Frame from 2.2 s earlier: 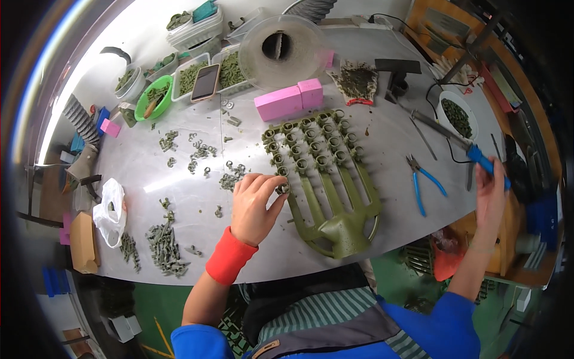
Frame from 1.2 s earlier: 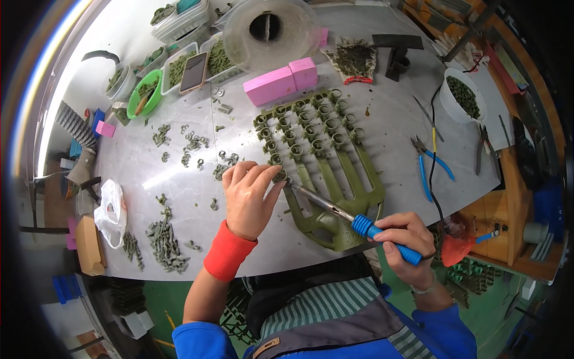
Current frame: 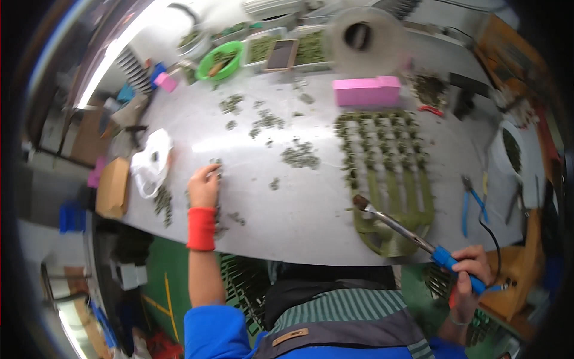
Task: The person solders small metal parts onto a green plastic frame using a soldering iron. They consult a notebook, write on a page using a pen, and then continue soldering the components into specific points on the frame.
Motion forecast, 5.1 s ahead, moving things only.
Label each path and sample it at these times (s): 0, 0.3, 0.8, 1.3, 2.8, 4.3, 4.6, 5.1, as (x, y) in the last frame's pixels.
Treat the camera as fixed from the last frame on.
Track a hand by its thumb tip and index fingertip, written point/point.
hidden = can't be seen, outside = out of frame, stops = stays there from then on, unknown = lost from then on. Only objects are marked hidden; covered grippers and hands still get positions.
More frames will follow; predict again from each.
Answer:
blue-handled soldering iron: (426, 248) (435, 243) (429, 235) (425, 229) (449, 242) (463, 243) (470, 235) (466, 239)
small green ring part: (216, 173) (260, 158) (372, 176) stops
left hand: (215, 172)/(217, 167) (256, 163)/(259, 151) (365, 184)/(373, 167) (365, 181)/(372, 167) (357, 182)/(363, 165) (357, 256)/(368, 241) (354, 247)/(364, 236) (276, 182)/(277, 174)
right hand: (457, 274)/(455, 267) (463, 272)/(461, 267) (448, 263)/(449, 257) (442, 255)/(444, 248) (472, 270)/(471, 265) (491, 272)/(488, 269) (500, 269)/(496, 267) (499, 267)/(495, 265)

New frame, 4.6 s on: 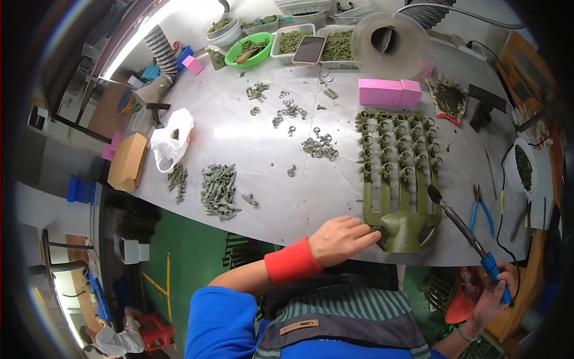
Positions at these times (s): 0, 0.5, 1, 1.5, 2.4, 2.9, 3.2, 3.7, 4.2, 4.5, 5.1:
blue-handled soldering iron: (475, 244) (471, 247) (454, 245) (438, 238) (433, 242) (437, 237) (436, 230) (440, 239) (440, 243) (441, 238) (442, 235)
small grey-green clip: (291, 171) (295, 161) (318, 179) (355, 185) hidden hidden hidden hidden hidden hidden hidden
left hand: (362, 241)/(373, 231) (293, 170)/(295, 163) (314, 182)/(317, 174) (350, 186)/(355, 180) (314, 137)/(313, 131) (316, 163)/(319, 155) (357, 189)/(364, 183) (354, 180)/(359, 175) (322, 138)/(323, 133) (340, 183)/(343, 176) (358, 200)/(364, 194)
right hand: (502, 282)/(497, 279) (500, 279)/(496, 277) (487, 273)/(484, 267) (471, 259)/(467, 253) (471, 256)/(466, 253) (474, 253)/(468, 250) (469, 246)/(465, 243) (476, 251)/(470, 248) (479, 256)/(472, 254) (478, 252)/(473, 249) (476, 247)/(471, 244)

